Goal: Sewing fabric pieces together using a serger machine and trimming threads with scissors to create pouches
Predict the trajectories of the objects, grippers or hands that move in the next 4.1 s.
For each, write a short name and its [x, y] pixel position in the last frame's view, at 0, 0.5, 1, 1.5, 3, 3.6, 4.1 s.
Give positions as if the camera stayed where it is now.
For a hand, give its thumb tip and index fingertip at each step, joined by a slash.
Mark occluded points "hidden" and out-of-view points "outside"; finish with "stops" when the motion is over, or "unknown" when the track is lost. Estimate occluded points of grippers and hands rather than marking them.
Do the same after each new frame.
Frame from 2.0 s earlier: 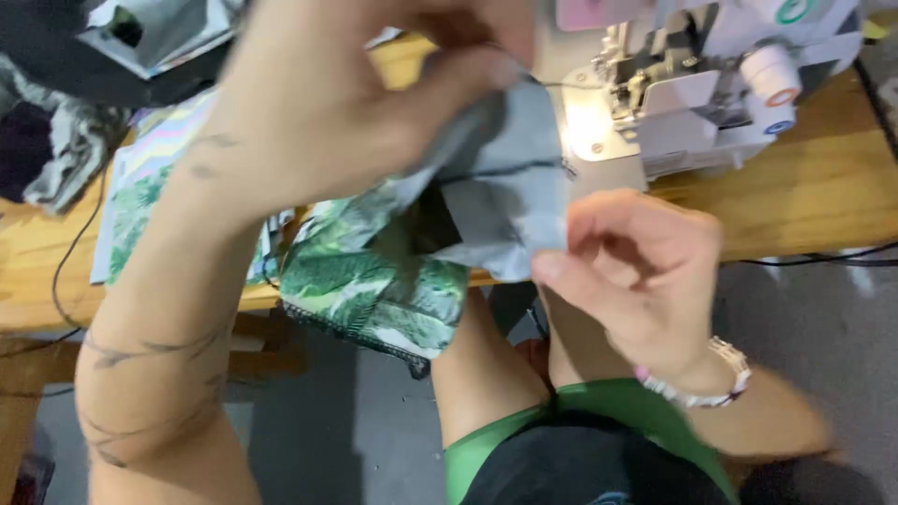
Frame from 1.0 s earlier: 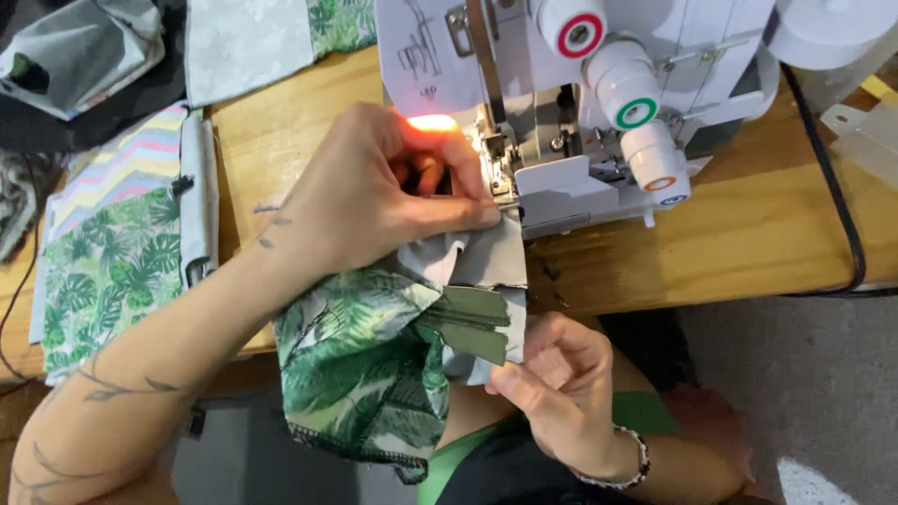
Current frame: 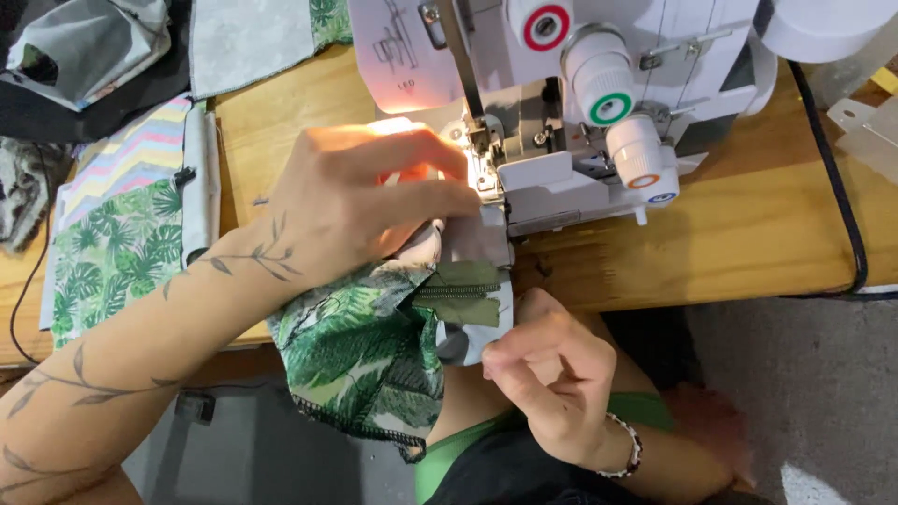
leaf-print pouch with grey lining and olive zipper: [386, 337] [402, 347] [387, 349] [394, 336] [399, 306] [350, 231] [382, 221]
left hand: [464, 179]/[469, 200] [431, 252]/[466, 223] [384, 288]/[458, 228] [394, 259]/[462, 217] [381, 203]/[459, 189] [454, 387]/[437, 301] [442, 288]/[465, 223]
right hand: [496, 360]/[496, 357] [491, 353]/[498, 350] [494, 211]/[547, 239] [499, 197]/[560, 267] [597, 393]/[595, 384] [523, 300]/[521, 264] [512, 285]/[518, 261]

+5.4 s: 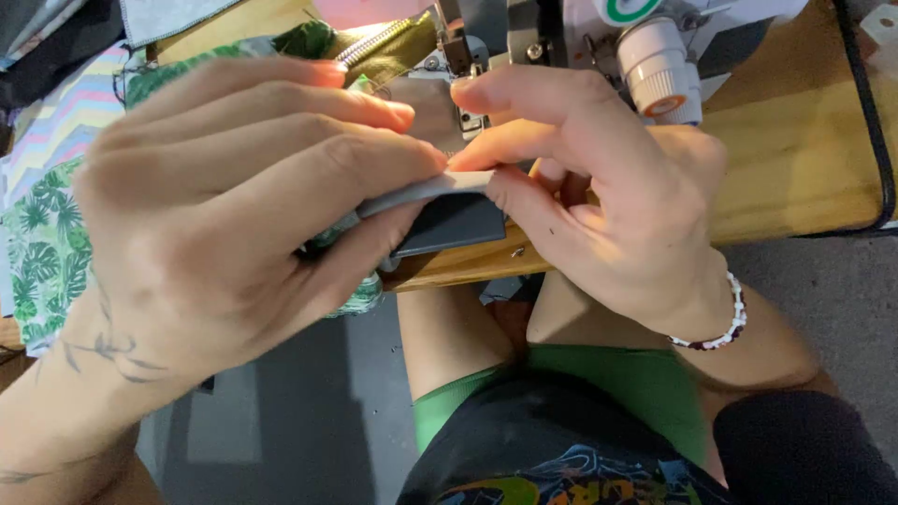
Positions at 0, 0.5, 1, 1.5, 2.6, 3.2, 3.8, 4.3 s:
leaf-print pouch with grey lining and olive zipper: [372, 77] [330, 104] [372, 124] [395, 122] [334, 175] [289, 182] [281, 164] [272, 162]
left hand: [453, 190]/[429, 164] [466, 220]/[455, 220] [459, 228]/[455, 235] [425, 191]/[411, 174] [486, 274]/[487, 250] [472, 263]/[458, 244] [481, 252]/[459, 215] [445, 239]/[442, 177]
right hand: [490, 143]/[483, 97] [514, 150]/[480, 150] [595, 133]/[567, 126] [529, 139]/[497, 135] [568, 361]/[565, 349] [576, 298]/[572, 307] [581, 297]/[581, 299] [570, 287]/[575, 302]

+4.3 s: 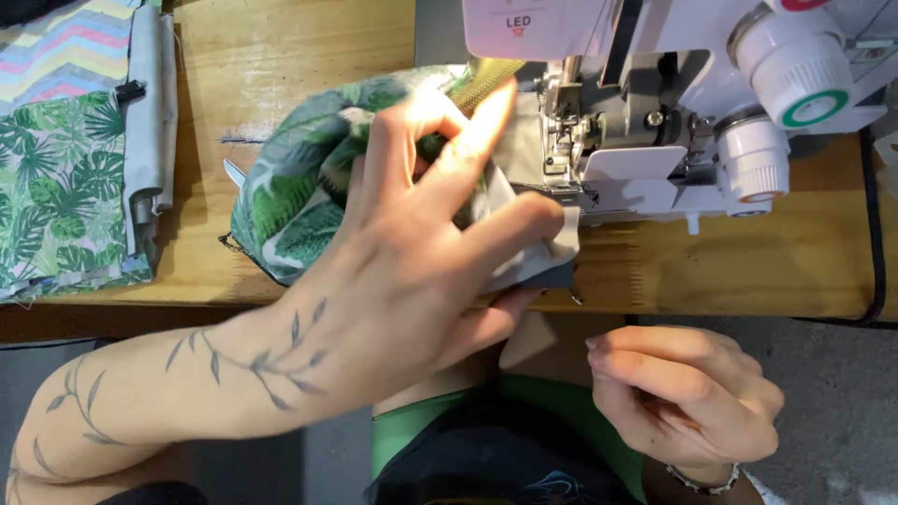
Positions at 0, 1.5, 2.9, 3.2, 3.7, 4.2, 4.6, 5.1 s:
leaf-print pouch with grey lining and olive zipper: [344, 168] [367, 114] [385, 90] [388, 65] [368, 42] [303, 51] [248, 51] [181, 28]
metal scissors: [234, 174] [234, 174] [234, 174] [234, 174] [234, 174] [234, 174] [234, 174] [312, 248]
left hand: [500, 277]/[526, 220] [492, 229]/[534, 201] [521, 215]/[527, 228] [513, 185]/[542, 196] [497, 124]/[485, 177] [514, 122]/[519, 113] [479, 78]/[489, 46] [401, 36]/[410, 35]
right hand: [602, 340]/[606, 355] [584, 339]/[580, 351] [593, 305]/[584, 320] [591, 303]/[582, 320] [581, 315]/[581, 326] [533, 350]/[526, 349] [318, 294]/[346, 277] [358, 280]/[349, 261]

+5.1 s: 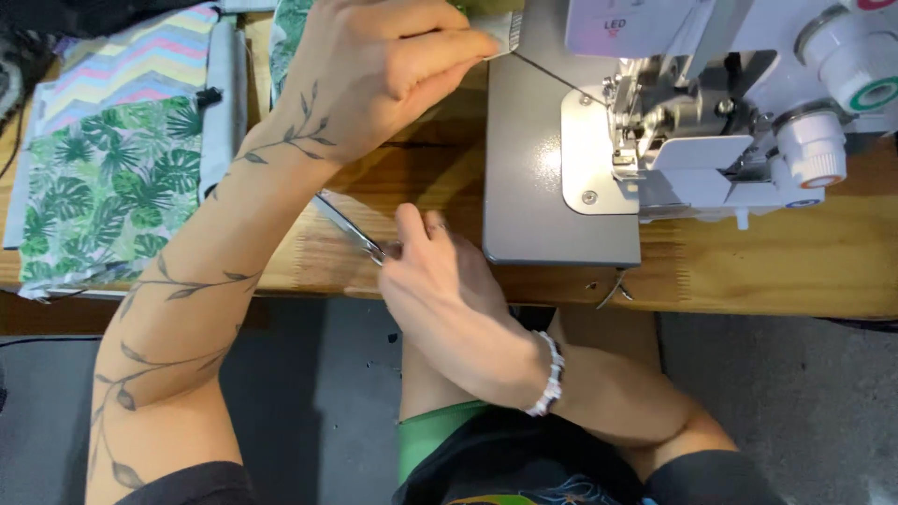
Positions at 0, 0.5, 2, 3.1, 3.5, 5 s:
leaf-print pouch with grey lining and olive zipper: [295, 35] outside [184, 466] [332, 374] [350, 383] hidden
metal scissors: [365, 243] [449, 331] [336, 216] [372, 216] stops
left hand: [479, 45]/[486, 44] [414, 67]/[418, 54] [14, 446]/[53, 415] [273, 293]/[277, 291] [285, 354]/[291, 352] outside
right hand: [406, 275]/[398, 257] [468, 395]/[489, 377] [401, 238]/[391, 218] [785, 348]/[766, 330] [784, 341]/[806, 354] unknown

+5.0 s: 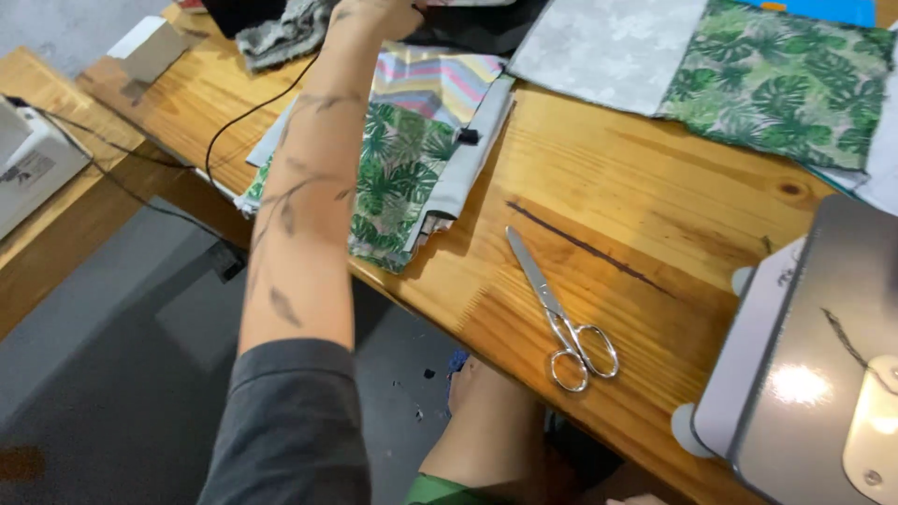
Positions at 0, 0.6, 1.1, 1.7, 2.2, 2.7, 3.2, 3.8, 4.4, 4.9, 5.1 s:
leaf-print and pastel chevron pouch piece: [414, 147] [361, 160] outside outside outside outside outside outside outside outside outside
left hand: [427, 18]/[429, 11] [416, 105]/[418, 112] [172, 151]/[193, 136] [369, 351]/[381, 331] [419, 468]/[443, 432] [299, 425]/[305, 406] outside [486, 497]/[495, 500] [490, 489]/[501, 491] outside/[485, 502] outside/[489, 502]

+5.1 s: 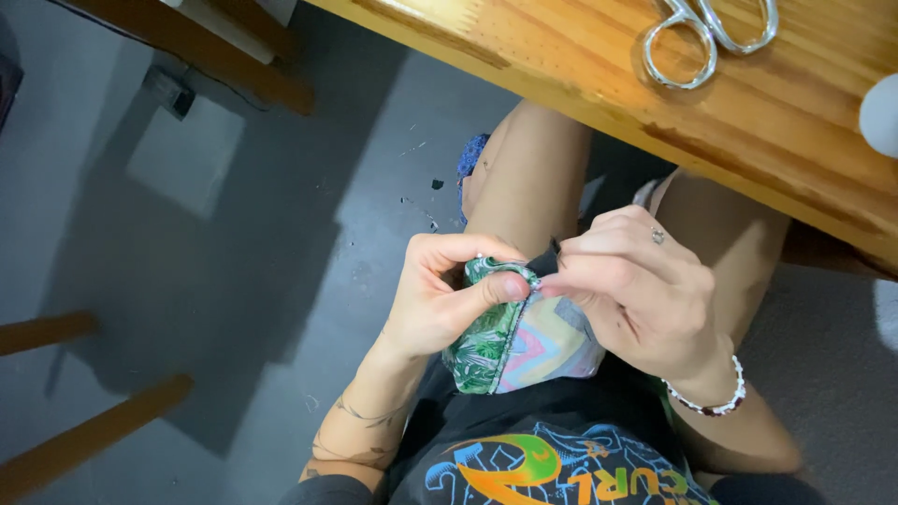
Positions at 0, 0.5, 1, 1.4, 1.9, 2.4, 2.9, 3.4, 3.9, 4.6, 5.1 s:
metal scissors: [700, 28] [684, 33] [697, 100] [622, 291] [610, 287] [604, 288] [601, 296] [595, 300] [591, 303] [559, 294] [465, 285]
leaf-print and pastel chevron pouch piece: [519, 337] [540, 336] [521, 330] [512, 323] [513, 317] [561, 262] [572, 267] [568, 264] [576, 270] [543, 267] [418, 341]
left hand: [526, 287]/[525, 273] [532, 298]/[534, 278] [495, 286]/[506, 269] [518, 287]/[524, 269] [542, 297]/[543, 282] [529, 291]/[533, 273] [531, 299]/[530, 286] [537, 303]/[541, 285] [533, 303]/[538, 294] [503, 301]/[507, 284] [417, 315]/[418, 312]
right hand: [564, 280]/[547, 276] [709, 39]/[755, 42] [645, 176]/[727, 132] [654, 420]/[701, 274] [637, 414]/[688, 267] [633, 388]/[695, 272] [622, 371]/[688, 282] [609, 369]/[637, 290] [603, 349]/[669, 287] [576, 343]/[638, 273] [504, 298]/[546, 258]

